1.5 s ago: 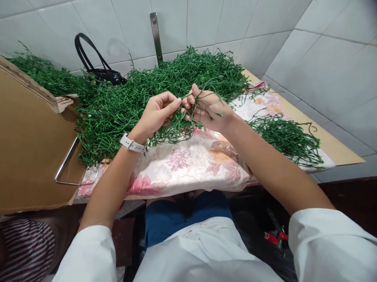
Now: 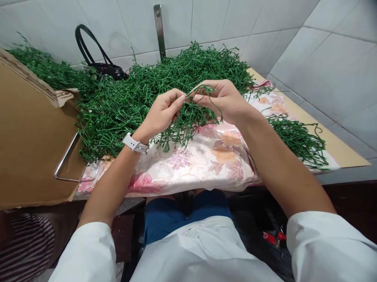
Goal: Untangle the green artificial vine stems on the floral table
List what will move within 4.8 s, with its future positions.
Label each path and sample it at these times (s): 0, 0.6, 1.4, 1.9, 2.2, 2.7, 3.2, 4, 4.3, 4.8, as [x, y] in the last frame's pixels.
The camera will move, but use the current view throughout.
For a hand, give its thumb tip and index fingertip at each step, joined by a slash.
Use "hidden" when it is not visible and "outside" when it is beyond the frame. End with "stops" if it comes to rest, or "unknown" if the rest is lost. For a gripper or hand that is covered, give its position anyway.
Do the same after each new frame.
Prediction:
bunch of loose green vine stems: [205, 96] [204, 97] [222, 84] [211, 103] [205, 108] [232, 89] [226, 89] [202, 102] [203, 101] [202, 106]
tangled clump of green vine stems: [184, 119] [184, 117] [159, 109] [173, 116] [179, 121] [156, 106] [170, 113] [178, 115] stops
left hand: [189, 96]/[184, 106] [186, 90]/[178, 99] [161, 80]/[155, 89] [182, 97]/[171, 95] [184, 103]/[175, 99] [173, 88]/[161, 94] [176, 88]/[171, 99] [184, 92]/[174, 104] [189, 93]/[174, 107] [189, 92]/[173, 109]
right hand: [191, 100]/[191, 100] [192, 97]/[200, 96] [208, 77]/[219, 78] [195, 81]/[198, 93] [184, 99]/[191, 104] [223, 76]/[237, 85] [226, 52]/[223, 80] [185, 99]/[185, 101] [182, 103]/[189, 103] [186, 95]/[196, 102]

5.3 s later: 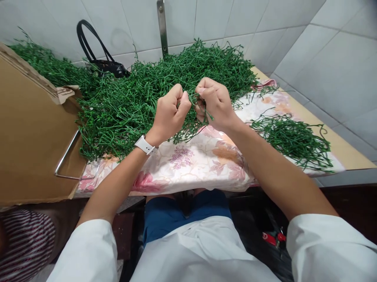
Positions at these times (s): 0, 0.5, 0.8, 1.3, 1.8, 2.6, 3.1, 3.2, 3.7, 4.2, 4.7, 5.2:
bunch of loose green vine stems: [204, 108] [251, 69] [232, 80] [204, 106] [200, 106] [225, 89] [216, 98] [214, 95] [219, 86] [223, 84] [201, 97] [202, 103]
tangled clump of green vine stems: [185, 116] [167, 112] [174, 109] [187, 121] [187, 122] [182, 117] [185, 122] [185, 122] [184, 122] [176, 119] [179, 120] [181, 123]
left hand: [194, 91]/[177, 108] [172, 78]/[161, 100] [178, 83]/[172, 94] [201, 102]/[188, 111] [197, 100]/[180, 115] [191, 90]/[188, 101] [196, 94]/[191, 101] [197, 94]/[189, 100] [195, 93]/[187, 103] [182, 81]/[180, 95] [187, 87]/[184, 103] [193, 90]/[183, 105]
right hand: [192, 82]/[203, 96] [246, 45]/[244, 71] [226, 59]/[232, 72] [191, 94]/[200, 99] [202, 71]/[211, 84] [217, 63]/[221, 78] [206, 74]/[209, 84] [197, 86]/[202, 90] [205, 74]/[215, 82] [214, 67]/[221, 80] [188, 92]/[195, 95] [190, 104]/[196, 103]

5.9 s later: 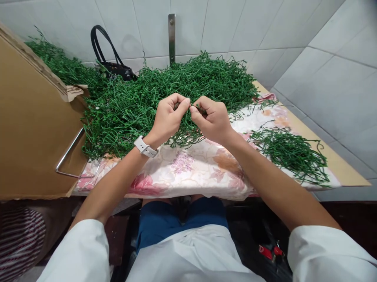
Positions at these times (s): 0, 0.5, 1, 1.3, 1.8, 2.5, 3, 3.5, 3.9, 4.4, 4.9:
bunch of loose green vine stems: [201, 113] [216, 99] [225, 104] [212, 110] [207, 117] [211, 121] [203, 113] [207, 109] [221, 102] [205, 109] [209, 109]
tangled clump of green vine stems: [185, 127] [173, 118] [180, 124] [183, 127] [187, 131] [193, 142] [188, 131] [191, 139] [176, 121] [187, 125] [184, 127]
left hand: [195, 98]/[187, 110] [173, 74]/[171, 91] [195, 95]/[186, 104] [202, 99]/[187, 109] [204, 103]/[187, 112] [207, 111]/[190, 117] [198, 103]/[183, 112] [196, 91]/[180, 108] [169, 60]/[164, 84] [204, 106]/[189, 113] [204, 106]/[182, 115]
right hand: [191, 108]/[199, 117] [209, 85]/[218, 100] [213, 83]/[230, 95] [197, 100]/[210, 103] [189, 112]/[198, 113] [200, 118]/[206, 119] [185, 110]/[192, 112] [195, 106]/[198, 111] [209, 91]/[212, 101] [186, 112]/[199, 115] [187, 119]/[198, 119]

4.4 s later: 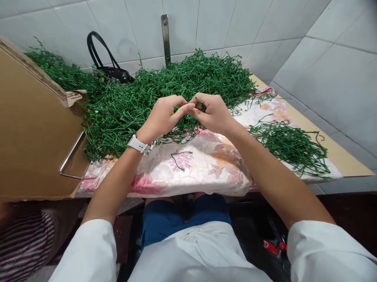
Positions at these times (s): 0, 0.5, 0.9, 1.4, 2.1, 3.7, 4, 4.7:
bunch of loose green vine stems: [199, 107] [202, 107] [200, 115] [180, 165] [281, 135] hidden hidden hidden
tangled clump of green vine stems: [183, 124] [178, 126] [150, 113] [166, 121] [165, 115] hidden hidden hidden
bent green vine stem: [178, 157] [178, 157] [178, 157] [170, 162] hidden hidden hidden hidden
left hand: [197, 104]/[185, 112] [196, 105]/[177, 114] [154, 78]/[147, 91] [175, 92]/[164, 105] [178, 92]/[165, 106] [185, 94]/[183, 113] [175, 83]/[180, 100] [173, 82]/[174, 97]
right hand: [181, 111]/[195, 113] [180, 117]/[193, 117] [187, 123]/[196, 126] [171, 165]/[173, 163] [275, 131]/[284, 134] [187, 108]/[193, 116] [216, 105]/[223, 112] [238, 95]/[240, 90]

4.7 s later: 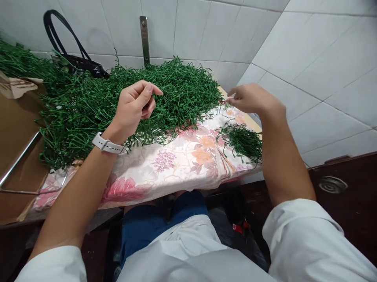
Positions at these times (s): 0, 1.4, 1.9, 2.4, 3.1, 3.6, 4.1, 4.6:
green vine sprig with bud: hidden [159, 111] [123, 72] [158, 100] [172, 108] [169, 104] [160, 95] [167, 101]
few green vine stems: hidden [189, 105] [186, 107] [188, 110] [192, 111] [195, 116] [209, 95] [198, 116]
left hand: [160, 83]/[159, 98] [166, 92]/[158, 108] [120, 62]/[130, 81] [160, 88]/[160, 86] [178, 117]/[173, 111] [178, 112]/[167, 116] [169, 100]/[163, 105] [179, 108]/[165, 112]
right hand: [212, 101]/[212, 98] [173, 113]/[176, 112] [176, 111]/[180, 110] [169, 113]/[174, 121] [179, 108]/[179, 115] [175, 114]/[180, 122] [195, 93]/[196, 98] [172, 113]/[174, 116]

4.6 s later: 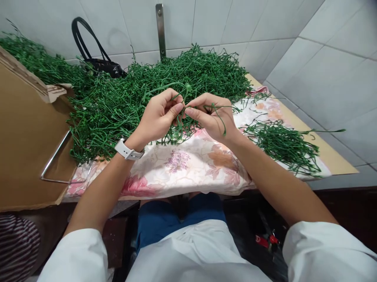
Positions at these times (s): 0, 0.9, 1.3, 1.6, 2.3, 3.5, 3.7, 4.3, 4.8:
green vine sprig with bud: [179, 97] [154, 96] [156, 89] [166, 86] [169, 89] stops
few green vine stems: [217, 113] [244, 95] [261, 86] [284, 70] [259, 94] [265, 87] [265, 85] [256, 131] hidden
left hand: [193, 104]/[178, 109] [166, 85]/[163, 92] [170, 86]/[162, 91] [180, 90]/[170, 94] [185, 94]/[174, 97] [183, 94]/[172, 96] [180, 100]/[171, 95] stops
right hand: [185, 110]/[188, 113] [217, 97]/[229, 102] [230, 76]/[246, 87] [261, 75]/[273, 77] [252, 94]/[254, 92] [263, 86]/[270, 81] [265, 85]/[271, 80] [257, 133]/[256, 128] [264, 126]/[251, 122]

